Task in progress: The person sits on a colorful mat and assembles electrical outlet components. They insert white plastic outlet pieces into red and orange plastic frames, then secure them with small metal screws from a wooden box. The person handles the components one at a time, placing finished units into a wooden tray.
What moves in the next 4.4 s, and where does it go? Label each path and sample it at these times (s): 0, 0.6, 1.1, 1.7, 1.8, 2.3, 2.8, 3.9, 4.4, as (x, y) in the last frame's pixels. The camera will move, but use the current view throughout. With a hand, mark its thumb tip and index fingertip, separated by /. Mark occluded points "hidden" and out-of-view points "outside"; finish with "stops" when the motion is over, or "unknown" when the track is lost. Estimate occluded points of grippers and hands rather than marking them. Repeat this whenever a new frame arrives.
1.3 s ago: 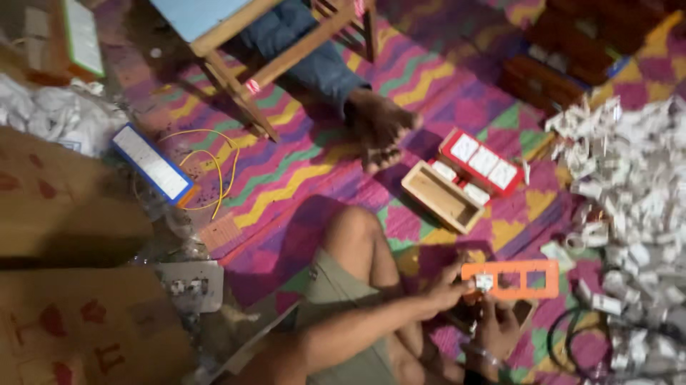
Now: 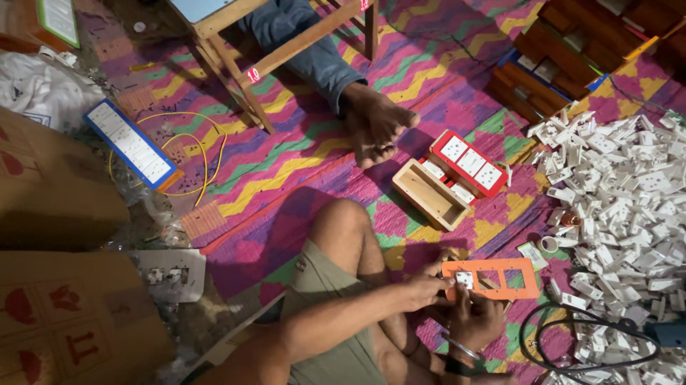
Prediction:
orange plastic frame with white outlet piece: (490, 279) (478, 260) (478, 264) (471, 257) (471, 258) (490, 300) stops
left hand: (460, 279)/(462, 255) (450, 268)/(453, 255) (446, 271)/(448, 259) (440, 264)/(444, 254) (440, 265)/(443, 255) (452, 294)/(460, 280) (454, 302)/(461, 284) stops
right hand: (461, 287)/(473, 294) (439, 296)/(470, 287) (440, 297)/(460, 287) (471, 318)/(476, 311) (470, 313)/(472, 309) (480, 303)/(484, 301) (473, 300)/(476, 298) (478, 291)/(480, 303) (477, 295)/(487, 304)

